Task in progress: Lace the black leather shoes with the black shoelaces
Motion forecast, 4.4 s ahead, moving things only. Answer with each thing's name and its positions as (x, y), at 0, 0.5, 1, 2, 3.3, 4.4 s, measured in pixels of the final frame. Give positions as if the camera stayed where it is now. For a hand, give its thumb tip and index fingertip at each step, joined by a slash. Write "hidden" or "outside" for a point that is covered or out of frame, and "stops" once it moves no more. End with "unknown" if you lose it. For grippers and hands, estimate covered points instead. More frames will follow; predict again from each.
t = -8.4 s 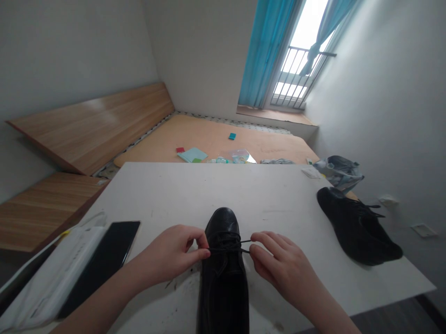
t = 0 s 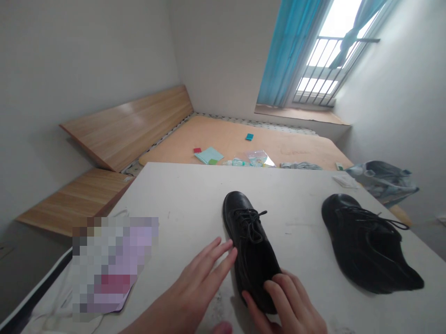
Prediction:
black leather shoe: (252, 249) (248, 263) (249, 270) (250, 270) (244, 274) (246, 273)
black shoelace: (249, 224) (252, 238) (254, 242) (269, 258) (251, 251) (243, 239)
left hand: (223, 314)/(237, 256) (240, 249)/(245, 236) (247, 250)/(249, 254) (243, 268)/(249, 257) (256, 232)/(240, 269) (232, 216)/(219, 255)

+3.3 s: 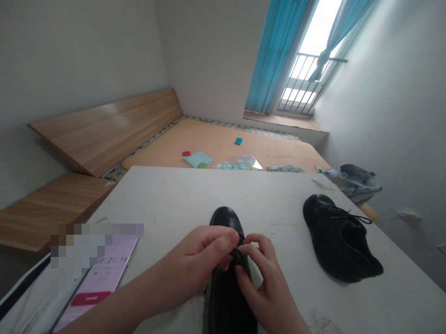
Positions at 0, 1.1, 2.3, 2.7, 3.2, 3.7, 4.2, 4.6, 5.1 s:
black leather shoe: (229, 274) (231, 273) (230, 277) (232, 275) (232, 275) (231, 274) (230, 279) (230, 284) (230, 284)
black shoelace: (236, 250) (225, 238) (234, 251) (224, 256) (237, 248) (228, 250) (231, 245) (239, 237) (251, 225)
left hand: (238, 231)/(224, 268) (216, 216)/(203, 255) (234, 235)/(228, 253) (221, 241)/(203, 284) (229, 250)/(225, 262) (216, 230)/(224, 230) (235, 230)/(226, 247) (207, 242)/(214, 237) (196, 209)/(191, 222)
right hand: (242, 266)/(235, 262) (244, 248)/(235, 246) (240, 267)/(239, 276) (244, 239)/(245, 248) (247, 231)/(251, 242) unknown

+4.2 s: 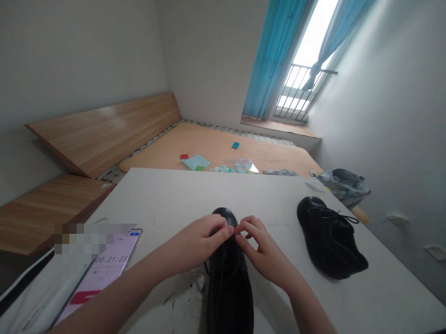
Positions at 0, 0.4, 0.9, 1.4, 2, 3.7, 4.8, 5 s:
black leather shoe: (229, 272) (229, 273) (229, 273) (229, 273) (236, 272) (229, 251) (216, 274) (214, 267)
black shoelace: (229, 241) (236, 233) (248, 222) (269, 277) (283, 254) (261, 242) stops
left hand: (233, 226)/(224, 243) (207, 237)/(213, 233) (198, 206)/(193, 219) (215, 237)/(221, 260) (232, 280)/(240, 253) (216, 239)/(225, 245) (211, 282)/(227, 271) (202, 273)/(220, 260)
right hand: (238, 236)/(235, 240) (265, 232)/(265, 242) (297, 231)/(295, 240) (305, 243)/(299, 265) (268, 243)/(268, 245) (215, 272)/(213, 271) (252, 301)/(240, 264) outside/(227, 285)

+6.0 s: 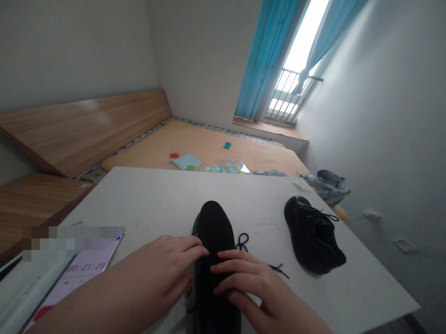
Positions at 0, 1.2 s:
black shoelace: (245, 248) (278, 255)
right hand: (231, 293)/(213, 298) (284, 253)/(273, 274)

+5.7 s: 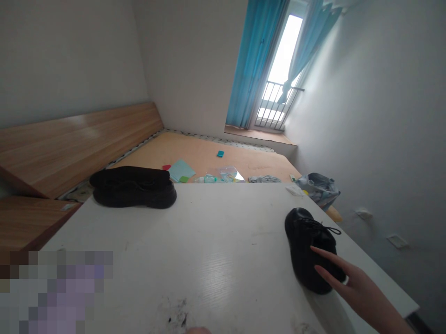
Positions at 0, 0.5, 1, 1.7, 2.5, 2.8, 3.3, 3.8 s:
black leather shoe: (310, 250) (226, 271) (204, 279) (200, 286) (206, 289) (197, 292) stops
black shoelace: (318, 229) (232, 248) (213, 260) (193, 250) (211, 260) (195, 254) (220, 289) (219, 278)
right hand: (316, 265)/(311, 249) outside unknown

